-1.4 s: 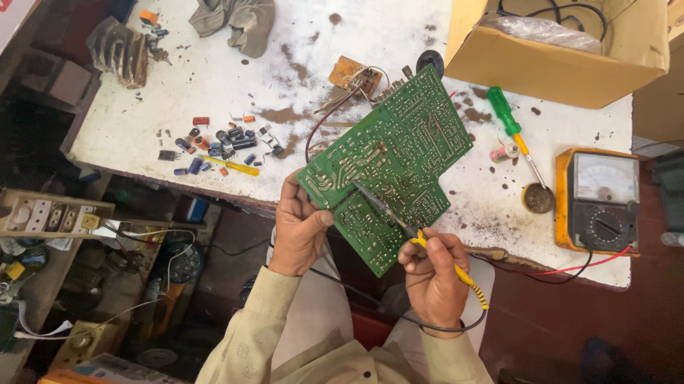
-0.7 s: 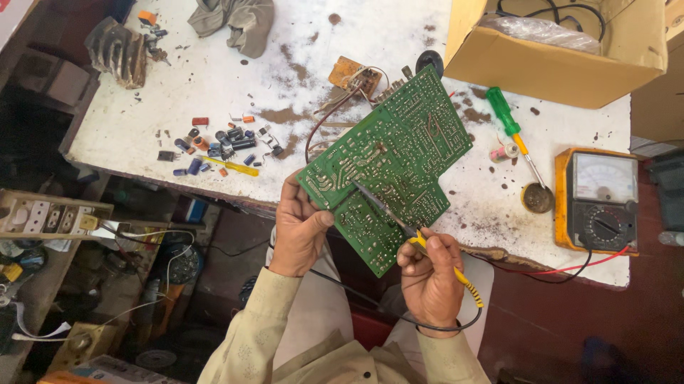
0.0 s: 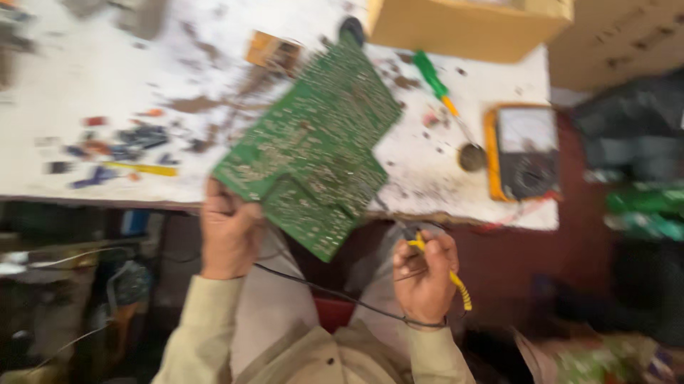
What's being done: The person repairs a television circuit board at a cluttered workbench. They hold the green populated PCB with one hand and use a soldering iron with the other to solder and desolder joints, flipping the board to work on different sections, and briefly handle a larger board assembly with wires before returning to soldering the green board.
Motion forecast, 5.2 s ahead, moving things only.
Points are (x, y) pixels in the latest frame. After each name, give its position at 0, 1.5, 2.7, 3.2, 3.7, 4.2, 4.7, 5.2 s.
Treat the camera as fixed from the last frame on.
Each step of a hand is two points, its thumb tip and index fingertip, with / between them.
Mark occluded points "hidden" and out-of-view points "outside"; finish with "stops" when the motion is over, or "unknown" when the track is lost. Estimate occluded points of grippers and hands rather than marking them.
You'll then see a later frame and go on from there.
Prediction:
yellow-handled soldering iron: (418, 242) (442, 225) (359, 219) (462, 253) (366, 209) (363, 211) (360, 217) (462, 256)
right hand: (434, 248)/(426, 240) (464, 224)/(458, 220) (373, 224)/(367, 216) (480, 256)/(469, 249) (385, 211)/(376, 205) (383, 210)/(372, 206) (373, 222)/(368, 215) (481, 264)/(472, 254)

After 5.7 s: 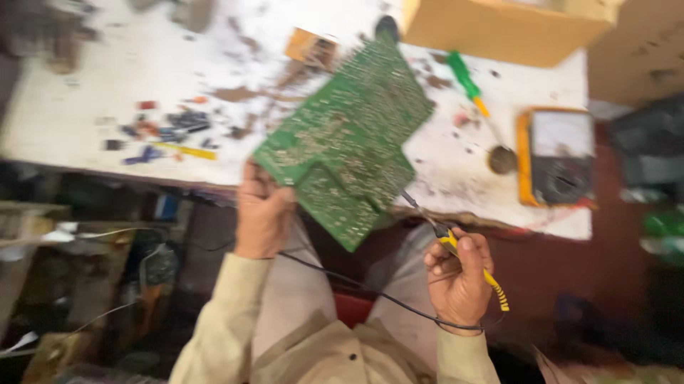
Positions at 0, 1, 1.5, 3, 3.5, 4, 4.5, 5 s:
green circuit board: (348, 141) (348, 136) (347, 137) (341, 141) (347, 142) (350, 138) (351, 116) (343, 109)
yellow-handled soldering iron: (449, 239) (388, 209) (384, 209) (543, 230) (534, 256) (402, 209) (442, 229) (301, 251)
left hand: (293, 192)/(270, 145) (296, 190)/(272, 146) (295, 190)/(271, 150) (286, 196)/(264, 154) (295, 192)/(270, 149) (298, 189)/(273, 146) (290, 129)/(274, 99) (295, 265)/(296, 253)
right hand: (468, 243)/(458, 237) (408, 208)/(396, 203) (397, 213)/(392, 207) (538, 214)/(542, 229) (539, 249)/(528, 258) (419, 212)/(411, 207) (463, 233)/(453, 221) (282, 260)/(292, 225)

